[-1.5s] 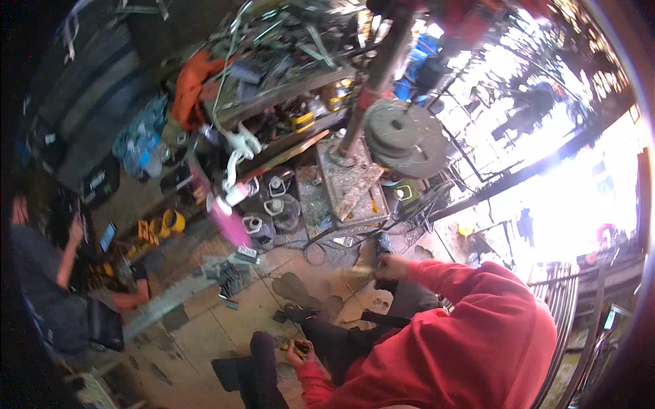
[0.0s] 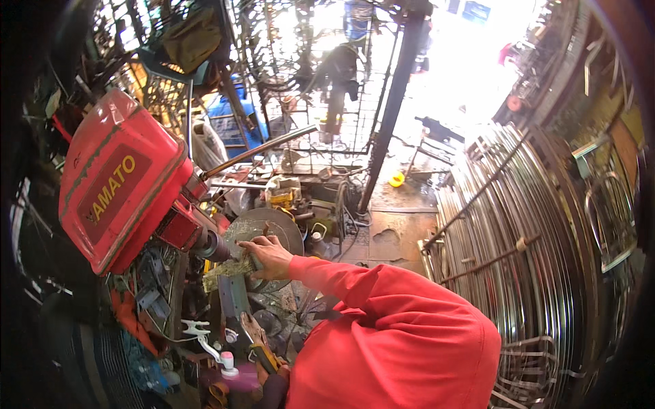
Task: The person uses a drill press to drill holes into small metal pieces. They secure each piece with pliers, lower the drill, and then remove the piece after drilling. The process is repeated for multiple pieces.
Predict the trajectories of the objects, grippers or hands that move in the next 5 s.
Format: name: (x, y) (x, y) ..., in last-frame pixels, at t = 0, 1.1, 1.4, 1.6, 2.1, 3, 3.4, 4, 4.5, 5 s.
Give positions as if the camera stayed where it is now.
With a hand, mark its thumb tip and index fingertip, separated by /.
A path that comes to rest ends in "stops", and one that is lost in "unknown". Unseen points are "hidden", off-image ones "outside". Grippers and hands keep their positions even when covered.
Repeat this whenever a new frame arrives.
yellow-handled locking pliers: (260, 346) (266, 323) (263, 317) (261, 318) (259, 321) stops
small grey metal plate: (234, 296) (244, 273) (247, 268) (248, 267) (245, 272) (246, 270) (246, 271) (246, 271) (249, 273) (247, 276)
drill press feed handle: (256, 152) (261, 119) (268, 114) (287, 144) (263, 124) (264, 129) (266, 129) (266, 129) (273, 155) (265, 165)
left hand: (280, 351)/(266, 341) (285, 345)/(269, 333) (280, 342)/(265, 328) (275, 342)/(261, 328) (274, 346)/(258, 331) (272, 345)/(257, 331) (274, 345)/(258, 331) (273, 345)/(258, 331) (273, 343)/(260, 331) (279, 347)/(276, 347)
right hand: (255, 279)/(240, 242) (264, 101)/(264, 87) (273, 126)/(280, 114) (288, 158)/(302, 152) (251, 15)/(235, 35) (243, 17)/(230, 37) (241, 17)/(230, 39) (236, 17)/(229, 41) (227, 15)/(224, 40) (216, 16)/(216, 45)

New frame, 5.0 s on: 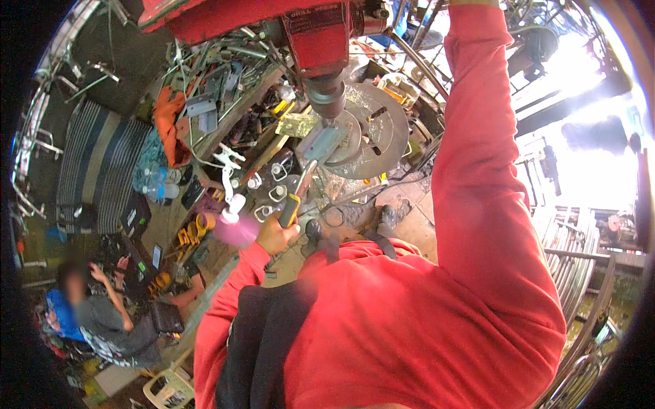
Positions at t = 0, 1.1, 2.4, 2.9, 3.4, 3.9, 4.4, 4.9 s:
drill press feed handle: (416, 59) hidden (412, 53) (410, 53) (410, 51) (430, 51) (430, 49) (421, 51)
left hand: (299, 228)/(296, 227) (299, 229)/(294, 225) (299, 216)/(291, 215) (300, 220)/(294, 217) (300, 220)/(293, 217) (294, 206)/(298, 213) (300, 212)/(297, 209) (301, 225)/(296, 222)

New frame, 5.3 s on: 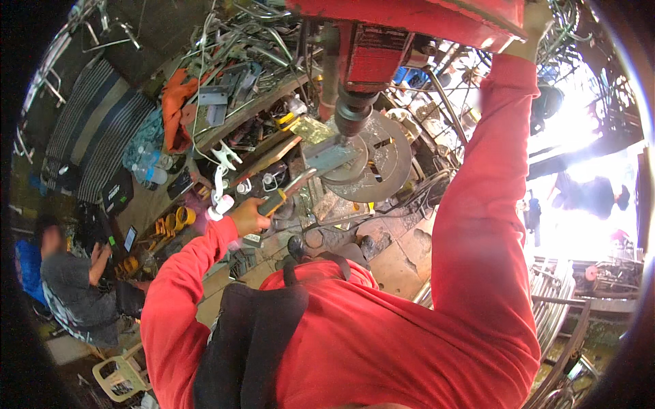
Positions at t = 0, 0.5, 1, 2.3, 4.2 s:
yellow-handled locking pliers: (283, 193) (274, 185) (293, 202) (320, 211) (316, 210)
left hand: (271, 223)/(270, 220) (258, 213)/(258, 206) (290, 238)/(286, 236) (334, 242)/(328, 242) (331, 243)/(325, 241)
right hand: outside outside/(544, 6) outside/(548, 5) (557, 8)/(548, 13) (560, 15)/(549, 16)

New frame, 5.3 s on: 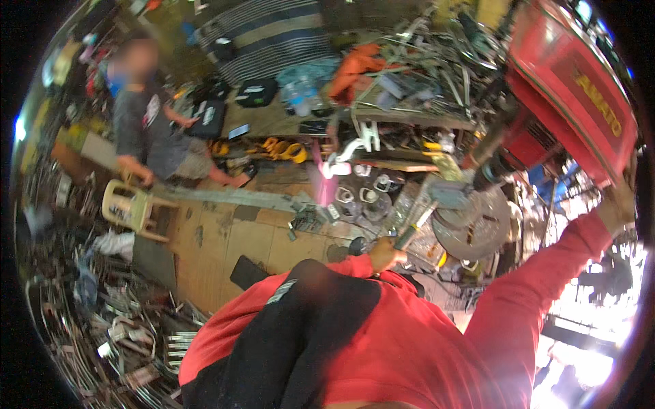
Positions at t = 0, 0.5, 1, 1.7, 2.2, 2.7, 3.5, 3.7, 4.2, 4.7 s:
yellow-handled locking pliers: (412, 228) (417, 225) (417, 225) (389, 212) (393, 218) (390, 221) (418, 226) stops
small grey metal plate: (448, 194) (452, 193) (452, 194) (427, 181) (429, 185) (426, 189) (454, 194) stops
drill press feed handle: hidden (552, 202) (551, 201) (591, 161) (594, 159) (600, 162) (551, 203) (553, 198) (550, 203) (549, 204)
left hand: (404, 259)/(400, 259) (408, 256)/(404, 256) (408, 257)/(404, 253) (385, 239)/(378, 243) (386, 244)/(382, 243) (383, 251)/(383, 246) (408, 255)/(406, 248) (409, 254)/(407, 245) (408, 255)/(404, 249) (406, 255)/(402, 251)

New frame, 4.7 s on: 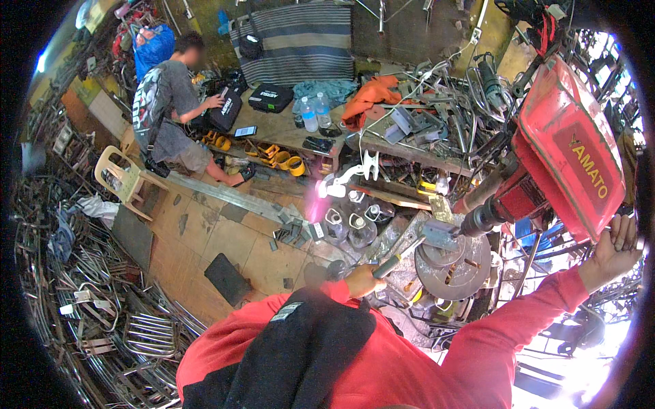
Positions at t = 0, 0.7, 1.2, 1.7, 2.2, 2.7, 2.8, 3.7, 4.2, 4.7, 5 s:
yellow-handled locking pliers: (397, 258) (397, 257) (395, 257) (386, 253) (385, 253) (386, 253) (386, 253) (386, 252) (385, 251) (384, 247) (383, 245)
drill press feed handle: (531, 256) (529, 259) (529, 255) (598, 218) stops
left hand: (384, 284)/(381, 279) (384, 284)/(380, 281) (381, 282)/(377, 280) (373, 280)/(368, 280) (371, 281)/(369, 278) (371, 280)/(369, 278) (371, 280)/(370, 278) (371, 279)/(369, 278) (371, 279)/(369, 277) (369, 273)/(367, 272) (368, 272)/(365, 270)

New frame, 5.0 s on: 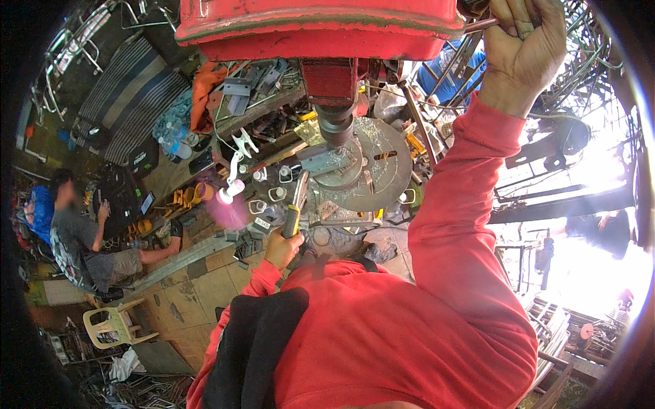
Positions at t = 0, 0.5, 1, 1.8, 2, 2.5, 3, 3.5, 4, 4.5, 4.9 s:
yellow-handled locking pliers: (296, 204) (296, 206) (296, 206) (296, 205) (295, 205) (296, 203) (309, 211) (309, 213) (302, 211) (299, 209) (297, 208)
drill press feed handle: (479, 25) (480, 26) (480, 26) (477, 28) (476, 28) (470, 23) (472, 22) (455, 30) stops
left hand: (303, 236)/(300, 237) (302, 237)/(300, 237) (303, 238)/(301, 238) (302, 236)/(298, 237) (301, 236)/(297, 237) (304, 240)/(301, 239) (322, 243)/(318, 244) (323, 244)/(318, 244) (313, 242)/(309, 241) stops
right hand: outside/(546, 8) (544, 1)/(553, 17) outside/(553, 12) outside/(554, 16) outside/(554, 18) outside/(542, 4) outside/(540, 11) outside/(541, 12) outside/(546, 21) outside/(555, 23) outside/(554, 17)

